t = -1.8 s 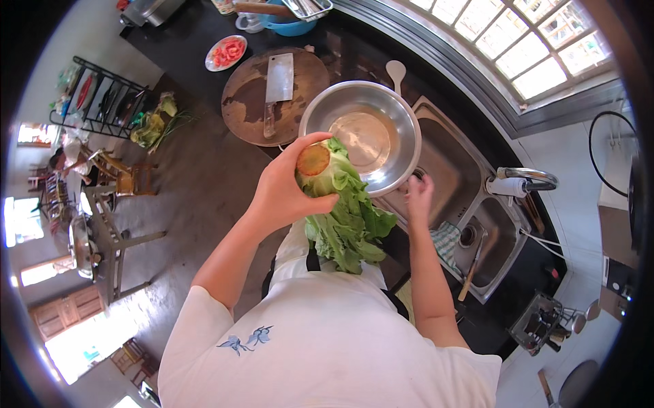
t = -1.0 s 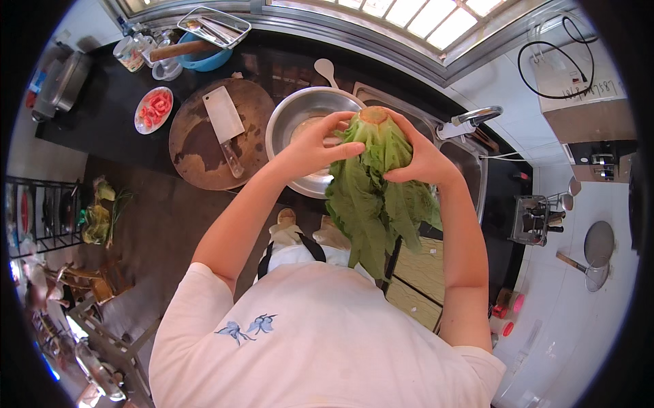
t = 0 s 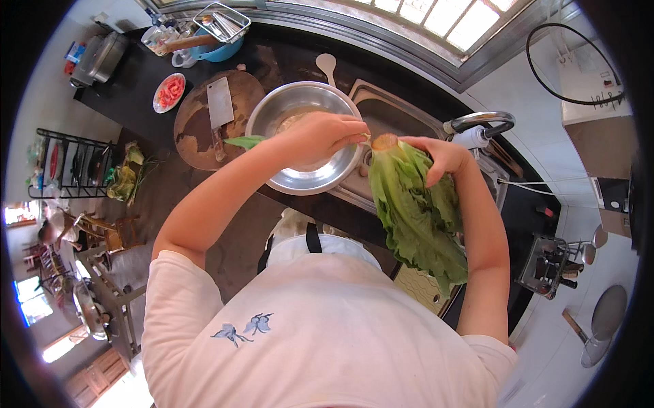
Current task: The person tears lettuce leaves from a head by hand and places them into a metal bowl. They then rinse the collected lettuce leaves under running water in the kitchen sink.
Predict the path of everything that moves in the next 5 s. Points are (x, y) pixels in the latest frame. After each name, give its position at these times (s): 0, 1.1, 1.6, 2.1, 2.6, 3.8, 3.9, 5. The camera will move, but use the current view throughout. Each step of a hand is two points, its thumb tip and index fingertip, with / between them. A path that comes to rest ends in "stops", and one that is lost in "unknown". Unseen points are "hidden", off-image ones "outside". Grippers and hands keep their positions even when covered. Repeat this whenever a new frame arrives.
lettuce head with stem: (414, 199) (372, 164) (371, 163) (392, 171) (393, 164) (404, 164) (409, 161) (310, 140)
long green lettuce leaves: (248, 142) (254, 173) (254, 173) (254, 174) (254, 175) (286, 147) (287, 149) hidden
left hand: (361, 139)/(362, 132) (338, 153)/(351, 118) (341, 98)/(353, 112) (364, 119)/(362, 131) (362, 121)/(360, 119) (327, 84)/(335, 81) (320, 83)/(329, 81) (319, 142)/(310, 77)
right hand: (428, 188)/(382, 149) (388, 135)/(362, 109) (384, 112)/(365, 101) (403, 132)/(379, 119) (413, 121)/(386, 107) (416, 131)/(389, 109) (419, 131)/(393, 110) (341, 102)/(336, 72)

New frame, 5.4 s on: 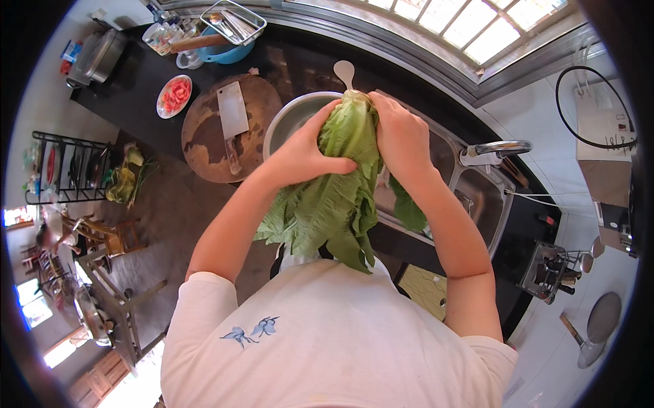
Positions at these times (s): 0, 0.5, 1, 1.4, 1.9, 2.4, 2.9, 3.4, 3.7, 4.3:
lettuce head with stem: (339, 173) (286, 161) (246, 174) (284, 174) (325, 164) (342, 160) (339, 159) (318, 158) (299, 139) (221, 120)
dark green lettuce leaves: (407, 207) (371, 150) (321, 156) (341, 110) stops
narrow lettuce leaf: hidden hidden hidden hidden hidden hidden hidden hidden (358, 158) (366, 189)
left hand: (353, 167)/(344, 104) (263, 149)/(298, 110) (202, 164)/(278, 116) (244, 191)/(325, 114) (294, 178)/(349, 105) (349, 177)/(354, 110) (346, 171)/(334, 111) (325, 150)/(327, 99) (295, 124)/(289, 85) (192, 97)/(193, 75)
right hand: (380, 116)/(370, 95) (349, 95)/(338, 76) (337, 111)/(337, 84) (304, 189)/(320, 127) (359, 155)/(368, 124) (383, 132)/(382, 121) (373, 132)/(367, 116) (365, 110)/(361, 103) (399, 116)/(388, 117) (380, 101)/(371, 103)

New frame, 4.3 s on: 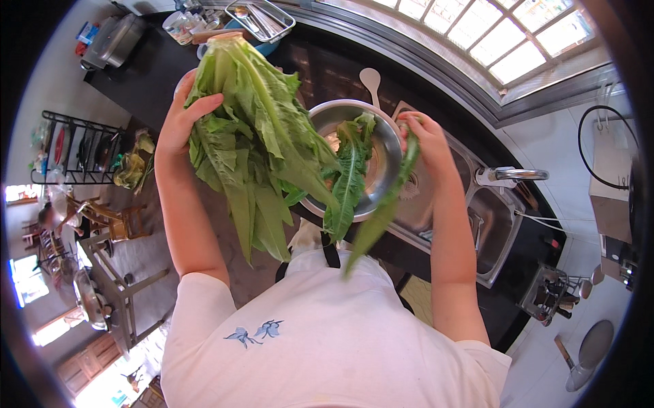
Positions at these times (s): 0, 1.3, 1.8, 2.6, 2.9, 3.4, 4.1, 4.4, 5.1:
lettuce head with stem: (248, 122) (359, 158) (340, 176) (346, 158) (363, 162) (377, 164) (393, 176) (399, 183) (426, 220)
narrow lettuce leaf: (386, 204) (413, 217) (402, 134) hidden hidden hidden hidden hidden hidden
left hand: (219, 96)/(220, 71) (368, 152)/(364, 101) (330, 164)/(359, 115) (347, 132)/(350, 103) (360, 152)/(367, 106) (355, 146)/(369, 110) (368, 142)/(375, 120) (367, 156)/(378, 137) (365, 195)/(389, 181)
right hand: (409, 117)/(400, 117) (400, 121)/(397, 95) (396, 129)/(392, 119) (357, 154)/(367, 101) (378, 164)/(388, 104) (397, 171)/(392, 115) (408, 183)/(408, 132) (419, 192)/(408, 146) (447, 225)/(414, 186)

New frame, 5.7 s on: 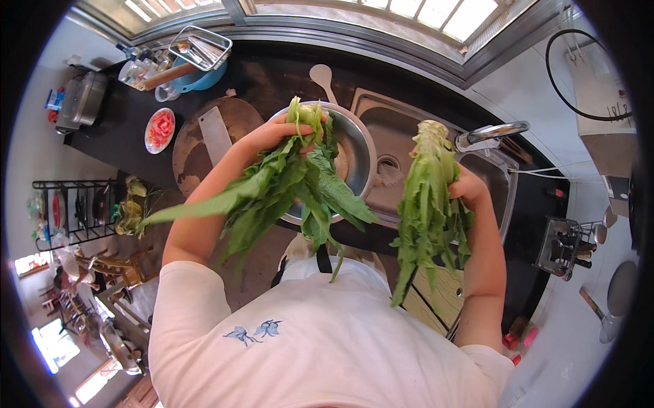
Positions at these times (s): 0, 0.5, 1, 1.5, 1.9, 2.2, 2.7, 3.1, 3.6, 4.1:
lettuce head with stem: (431, 194) (380, 177) (353, 175) (352, 182) (345, 186) (339, 176) (340, 170) (340, 152) (331, 155) (317, 160)
bunch of outer lettuce leaves: (278, 178) (298, 136) stops
left hand: (313, 129)/(322, 124) (335, 129)/(338, 112) (353, 191)/(336, 143) (333, 180)/(326, 141) (323, 187)/(320, 141) (326, 176)/(329, 142) (331, 168)/(318, 148) (334, 161)/(320, 141) (325, 170)/(310, 145) (300, 175)/(306, 162)
right hand: (446, 198)/(412, 156) (384, 177)/(380, 136) (347, 158)/(348, 129) (342, 152)/(342, 143) (343, 165)/(341, 144) (340, 166)/(338, 140) (341, 166)/(341, 141) (342, 159)/(342, 130) (340, 169)/(335, 146) (344, 177)/(332, 161)

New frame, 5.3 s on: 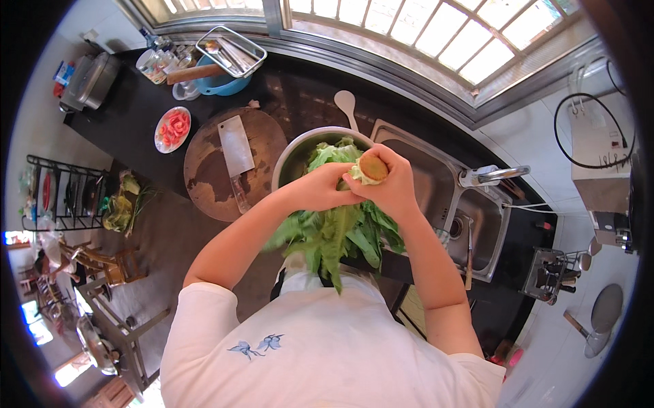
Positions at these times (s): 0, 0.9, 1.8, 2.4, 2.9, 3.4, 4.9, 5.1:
lettuce head with stem: (370, 170) (405, 188) (408, 208) (399, 168) (367, 124) (364, 115) stops
bunch of inner lettuce leaves: (327, 230) (328, 234) (331, 216) (330, 207) (329, 204) (338, 196) (351, 207) (352, 210)
left hand: (360, 201)/(369, 183) (397, 208)/(387, 194) (358, 181)/(364, 174) (315, 174)/(328, 174) (309, 173)/(313, 156) (328, 162)/(333, 155) (347, 188)/(345, 169) (350, 197)/(349, 180)
right hand: (348, 179)/(364, 164) (400, 182)/(401, 183) (401, 208)/(405, 211) (391, 172)/(398, 169) (368, 131)/(368, 115) (341, 172)/(343, 157) (357, 194)/(359, 177) (359, 199)/(361, 184)

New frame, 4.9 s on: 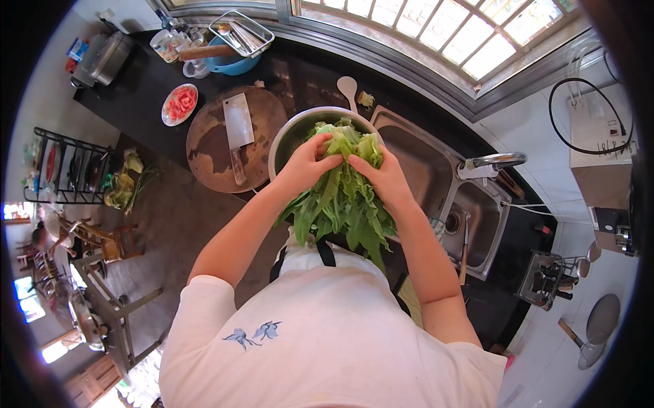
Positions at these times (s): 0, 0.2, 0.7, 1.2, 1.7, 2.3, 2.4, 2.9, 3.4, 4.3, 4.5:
large metal bowl: (328, 165) (328, 165) (328, 165) (328, 165) (328, 165) (328, 165) (328, 165) (328, 165) (328, 165) (330, 164) (340, 174)
bunch of inner lettuce leaves: (345, 184) (346, 187) (352, 191) (369, 191) (358, 184) (329, 175) (328, 177) (331, 164) (331, 164) (335, 179) (345, 185)
small lettuce core piece: hidden hidden hidden hidden hidden hidden hidden (346, 186) (359, 180) (333, 103) (333, 103)
left hand: (341, 158)/(341, 141) (343, 169)/(344, 153) (339, 172)/(343, 158) (326, 156)/(335, 154) (313, 145)/(306, 133) (309, 139)/(312, 132) (310, 142)/(312, 137) (342, 190)/(337, 184) (338, 169)/(334, 172) (318, 167)/(301, 141) (331, 186)/(316, 152)
right hand: (349, 162)/(353, 149) (352, 169)/(356, 156) (359, 178)/(357, 173) (377, 169)/(359, 168) (355, 157)/(343, 146) (333, 145)/(342, 127) (328, 146)/(343, 126) (345, 170)/(343, 190) (354, 165)/(365, 188) (374, 185)/(374, 180) (382, 198)/(383, 197)

